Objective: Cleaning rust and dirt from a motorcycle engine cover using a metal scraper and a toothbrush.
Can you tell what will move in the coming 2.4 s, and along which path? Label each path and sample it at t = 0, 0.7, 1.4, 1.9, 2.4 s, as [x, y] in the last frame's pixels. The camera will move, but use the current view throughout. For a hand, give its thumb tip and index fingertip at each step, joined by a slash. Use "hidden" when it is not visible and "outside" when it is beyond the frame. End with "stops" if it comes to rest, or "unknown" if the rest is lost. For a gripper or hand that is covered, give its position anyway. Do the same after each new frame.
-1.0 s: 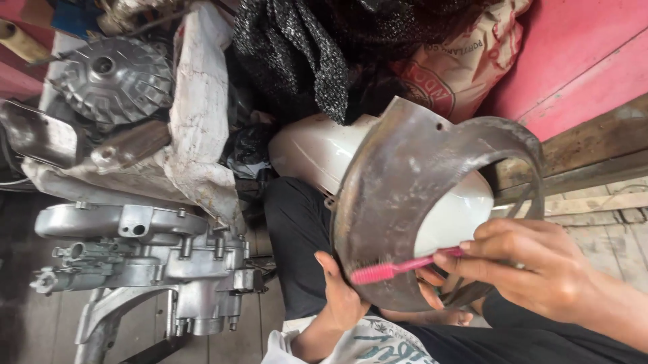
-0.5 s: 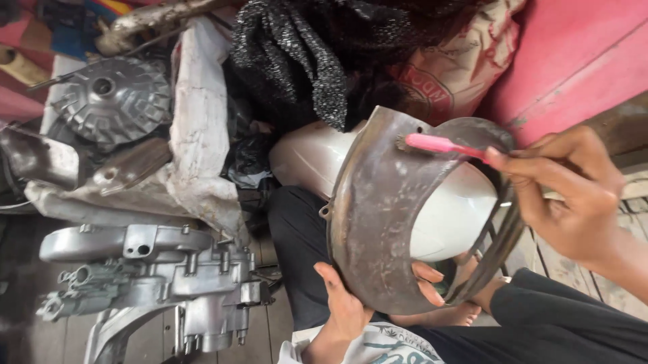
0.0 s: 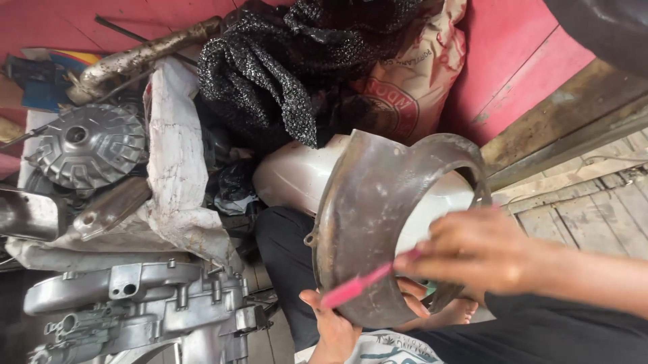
rusty metal engine cover: [377, 217] [442, 265] outside outside [482, 283]
pink toothbrush: [380, 273] [448, 319] [577, 239] [523, 240] hidden
left hand: [304, 296]/[343, 257] outside/[453, 355] outside outside outside/[486, 362]
right hand: [430, 253]/[419, 250] [527, 313]/[510, 312] [611, 291]/[622, 322] [621, 246]/[623, 238] unknown

